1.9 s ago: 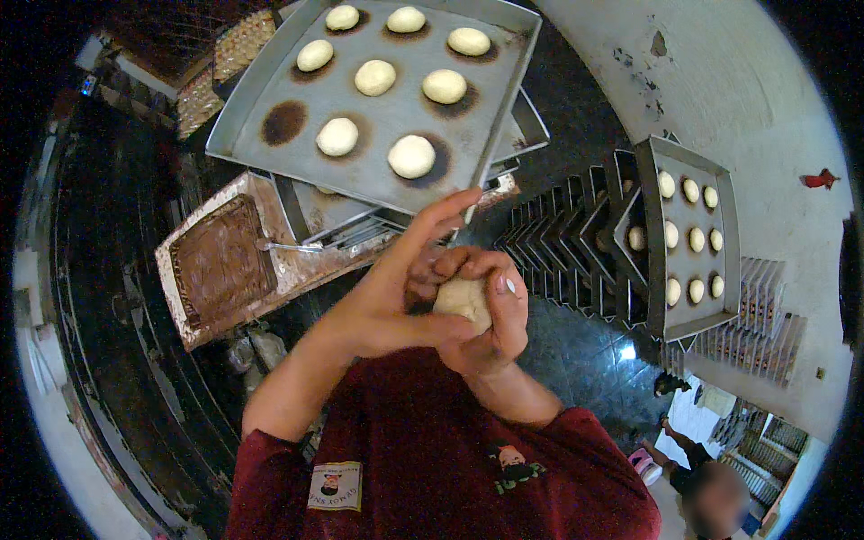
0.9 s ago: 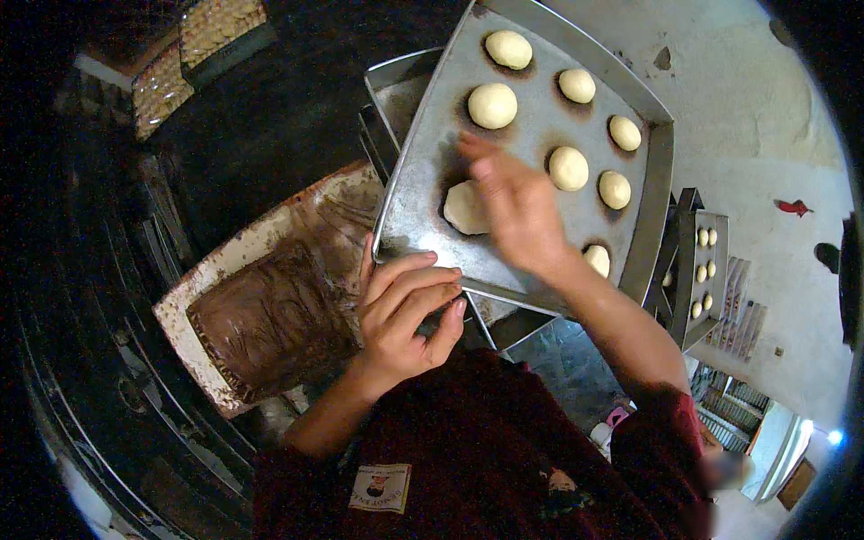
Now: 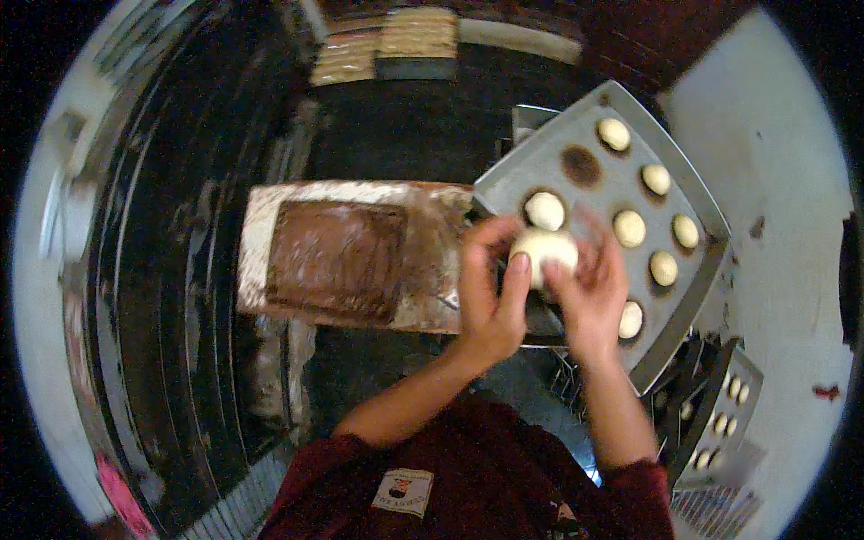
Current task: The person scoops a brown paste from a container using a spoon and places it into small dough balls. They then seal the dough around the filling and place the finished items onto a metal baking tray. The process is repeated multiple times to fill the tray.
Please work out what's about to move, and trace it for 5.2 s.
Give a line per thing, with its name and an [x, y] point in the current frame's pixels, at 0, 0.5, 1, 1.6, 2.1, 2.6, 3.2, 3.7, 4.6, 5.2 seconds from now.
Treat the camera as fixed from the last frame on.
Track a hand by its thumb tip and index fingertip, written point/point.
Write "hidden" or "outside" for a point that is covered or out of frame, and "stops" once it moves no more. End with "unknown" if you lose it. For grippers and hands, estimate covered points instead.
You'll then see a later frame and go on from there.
pale dough ball: [545, 256] [437, 406] [315, 374] [258, 347] [254, 322] [335, 367] [521, 465] [441, 509] [647, 509] [674, 392]
metal spoon: [428, 290] [428, 290] [411, 293] [291, 296] [327, 311] [419, 292] stops
left hand: [520, 262]/[515, 246] [466, 408]/[450, 386] [329, 381]/[314, 357] [274, 351]/[258, 333] [270, 328]/[259, 308] [366, 367]/[350, 340] [540, 454]/[571, 431] [459, 511]/[461, 501] [636, 511]/[675, 465] [645, 357]/[651, 304]
right hand: [550, 258]/[560, 249] [447, 392]/[460, 383] [417, 298]/[412, 288] [310, 300]/[307, 295] [344, 304]/[339, 303] [383, 351]/[385, 337] [532, 467]/[552, 460] [481, 522]/[499, 491] [656, 498]/[648, 489] [683, 374]/[665, 369]

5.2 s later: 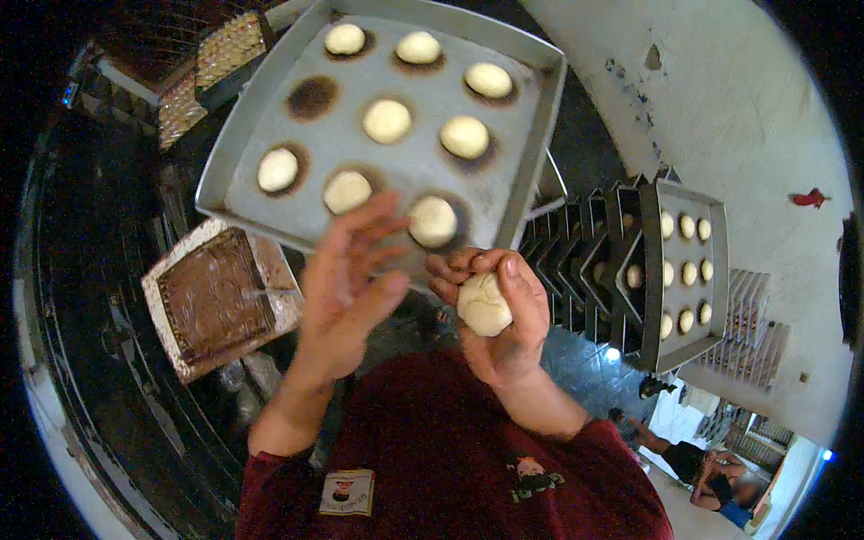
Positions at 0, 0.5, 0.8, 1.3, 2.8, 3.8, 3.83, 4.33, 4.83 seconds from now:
pale dough ball: [486, 304] [394, 191] [353, 144] [309, 94] stops
pale dough ball: [344, 39] [344, 39] [344, 39] [301, 219] [215, 414] [240, 408] [239, 410] [351, 425] [327, 508]
left hand: [402, 276]/[385, 201] [281, 192]/[269, 159] [273, 198]/[263, 168] [238, 222]/[246, 218] [217, 409]/[200, 401] [235, 405]/[208, 392] [242, 405]/[215, 392] [381, 422]/[357, 390] [348, 508]/[320, 506]
right hand: [515, 263]/[478, 268] [290, 114]/[300, 78] [284, 97]/[308, 68] [275, 212]/[297, 195] [218, 335]/[215, 332] [255, 371]/[250, 361] [248, 394]/[242, 383] [366, 432]/[366, 430] [331, 523]/[329, 523]

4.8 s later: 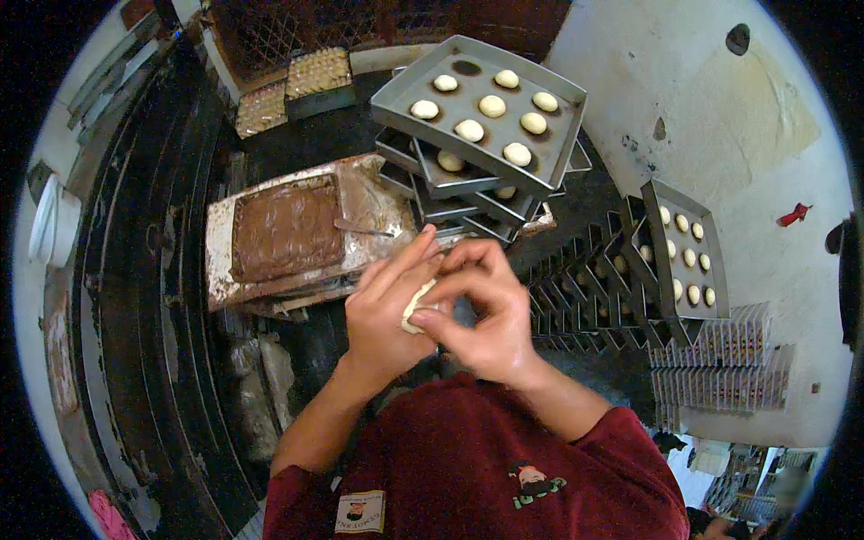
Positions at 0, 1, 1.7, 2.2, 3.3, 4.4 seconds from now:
pale dough ball: [417, 308] [638, 262] [583, 164] [475, 59] [464, 65] [464, 65]
pale dough ball: [506, 78] [506, 78] [506, 78] hidden [506, 81] [290, 291]
left hand: [446, 301]/[440, 251] [627, 277]/[634, 259] [526, 118]/[511, 106] [451, 105]/[447, 92] [446, 104]/[441, 90] [309, 275]/[284, 268]
right hand: [423, 313]/[431, 293] [659, 249]/[643, 230] [599, 147]/[582, 146] [464, 52]/[464, 57] [500, 76]/[503, 73] [376, 238]/[380, 224]

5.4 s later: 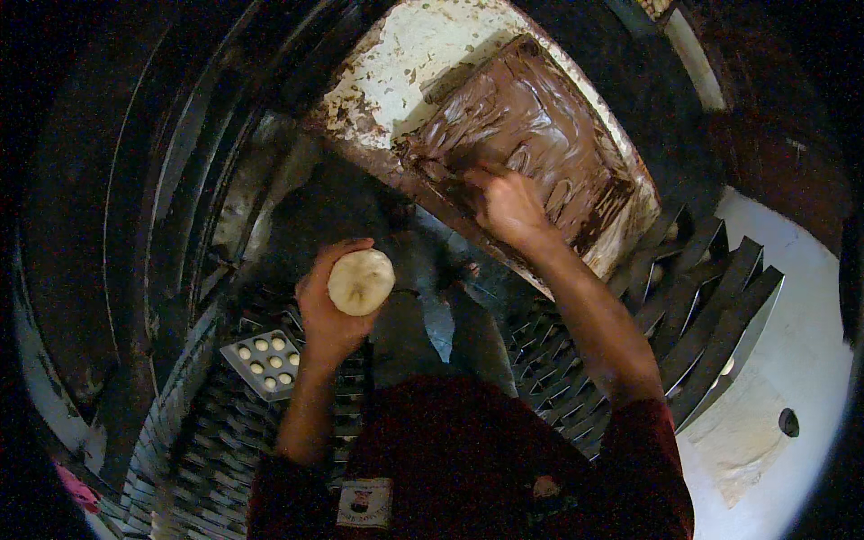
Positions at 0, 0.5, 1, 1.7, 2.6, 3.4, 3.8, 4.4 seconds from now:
pale dough ball: [360, 281] [410, 262] [505, 326] [643, 464] [565, 519] [611, 518] [622, 503] [628, 494]
metal spoon: [450, 173] [474, 259] [585, 276] [578, 259] stops
left hand: [386, 284]/[364, 247] [454, 281]/[437, 226] [521, 326]/[526, 291] [636, 454]/[665, 448] [580, 527]/[589, 525] [610, 525]/[629, 520] [619, 511]/[628, 515] [628, 507]/[633, 507]
right hand: [486, 203]/[479, 182] [505, 270]/[502, 259] [583, 269]/[590, 265] [642, 467]/[657, 462] [572, 530]/[581, 533] [621, 529]/[630, 523] [634, 512]/[640, 506] [637, 506]/[643, 499]

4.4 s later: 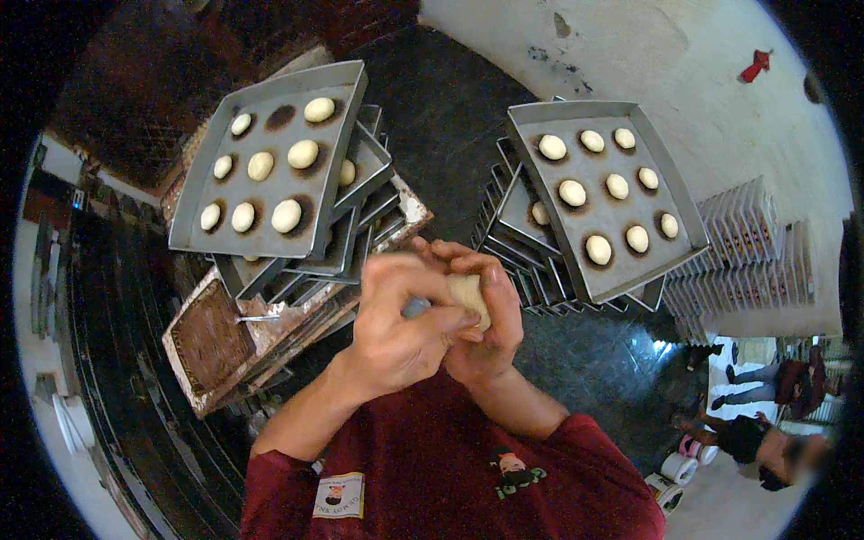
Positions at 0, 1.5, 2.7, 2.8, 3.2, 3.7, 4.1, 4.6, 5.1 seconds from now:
pale dough ball: [467, 300] [279, 116] stops
pale dough ball: [319, 109] [319, 109] [324, 313] [297, 327] [248, 388] [224, 417] [228, 428] [204, 403] [210, 404]
metal spoon: [258, 319] [258, 319] [258, 319] [258, 319] [258, 319] [246, 341] [238, 357] [178, 398] [217, 357]
left hand: [461, 320]/[460, 306] [220, 216]/[224, 200] [280, 308]/[281, 309] [287, 339]/[271, 323] [229, 376]/[216, 376] [213, 412]/[199, 405] [217, 418]/[201, 414] [181, 398]/[175, 392] [194, 394]/[180, 388]
right hand: [493, 278]/[458, 265] [260, 97]/[273, 92] [286, 266]/[286, 289] [261, 325]/[272, 331] [268, 322]/[263, 307] [247, 343]/[238, 342] [241, 355]/[239, 353] [178, 388]/[173, 389] [241, 337]/[240, 332]

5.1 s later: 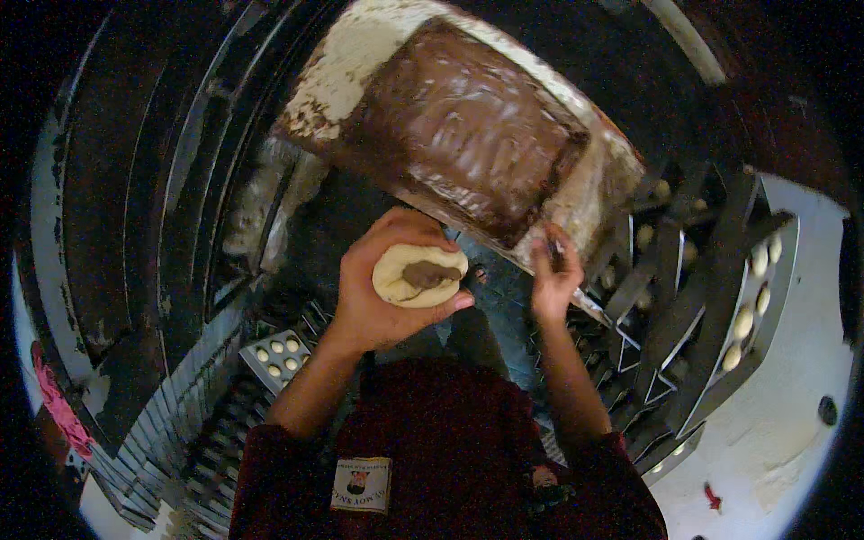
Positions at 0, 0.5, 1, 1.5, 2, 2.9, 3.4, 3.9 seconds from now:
pale dough ball: [417, 275] [623, 432] [590, 501] [527, 527] [580, 528] [629, 524] [631, 518] [660, 468]
metal spoon: [495, 216] [545, 221] stops
left hand: [462, 295]/[447, 247] [627, 428]/[659, 409] [594, 498]/[630, 497] [538, 532]/[554, 532] outside [629, 525]/[636, 527] [633, 523]/[672, 510] [677, 478]/[691, 450]
right hand: [536, 241]/[540, 232] [615, 449]/[638, 448] [588, 517]/[605, 520] outside outside/[622, 533] [638, 530]/[645, 525] [644, 524]/[646, 521] [677, 468]/[678, 463]

